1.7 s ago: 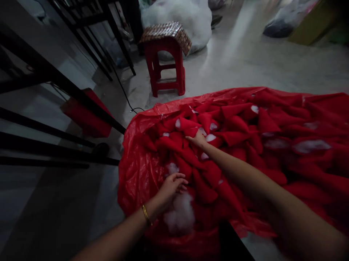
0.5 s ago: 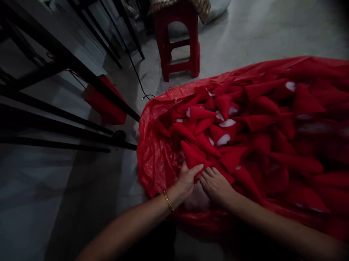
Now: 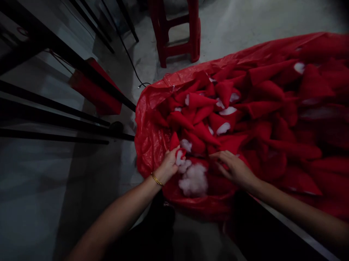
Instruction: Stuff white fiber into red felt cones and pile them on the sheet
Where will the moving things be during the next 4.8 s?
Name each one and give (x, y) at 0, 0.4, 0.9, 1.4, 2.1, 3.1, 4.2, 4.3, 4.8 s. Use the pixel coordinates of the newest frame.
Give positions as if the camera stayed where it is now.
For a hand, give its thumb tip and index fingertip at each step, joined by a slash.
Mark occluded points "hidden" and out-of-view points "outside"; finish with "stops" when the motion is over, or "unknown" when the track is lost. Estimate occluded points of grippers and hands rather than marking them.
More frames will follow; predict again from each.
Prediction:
red felt cone: (177, 150) (181, 156) (170, 152) (176, 144) (179, 145) (185, 150) (189, 155) stops
left hand: (183, 146)/(181, 149) (187, 156)/(188, 155) (166, 143)/(171, 145) (176, 136)/(181, 143) unknown
right hand: (214, 168)/(204, 160) (202, 178)/(202, 180) (190, 150)/(185, 151) (184, 151)/(179, 151) (189, 160)/(180, 155) (189, 171)/(181, 168) (198, 156)/(195, 156) (196, 157)/(195, 155) (201, 159)/(197, 156)

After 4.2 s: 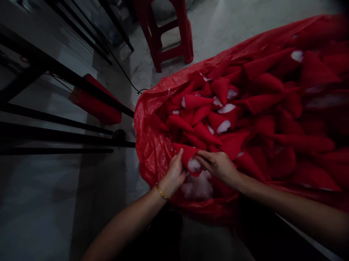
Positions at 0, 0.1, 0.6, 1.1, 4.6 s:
left hand: (185, 146)/(188, 150) (187, 146)/(190, 149) (184, 148)/(189, 149) (179, 145)/(186, 150) (221, 160)/(228, 154)
right hand: (198, 158)/(195, 158) (197, 159)/(196, 157) (202, 161)/(198, 158) (199, 170)/(187, 165) (313, 198)/(302, 179)

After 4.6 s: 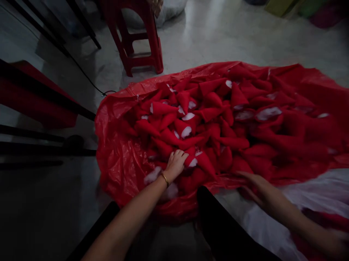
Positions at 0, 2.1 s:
left hand: (183, 162)/(189, 156) (195, 191)/(200, 189)
right hand: (237, 182)/(232, 169) (202, 175)/(198, 174)

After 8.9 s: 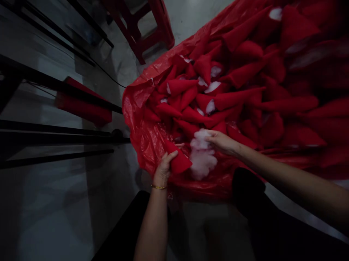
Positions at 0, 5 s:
red felt cone: (178, 158) (203, 156)
left hand: (179, 152)/(181, 145) (201, 143)/(202, 140)

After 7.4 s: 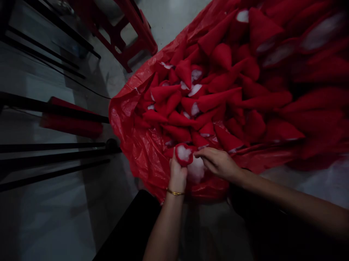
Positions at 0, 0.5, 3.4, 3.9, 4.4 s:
right hand: (199, 160)/(189, 157) (205, 155)/(203, 140) (210, 151)/(201, 144) (264, 144)/(249, 135) (267, 162)/(253, 154)

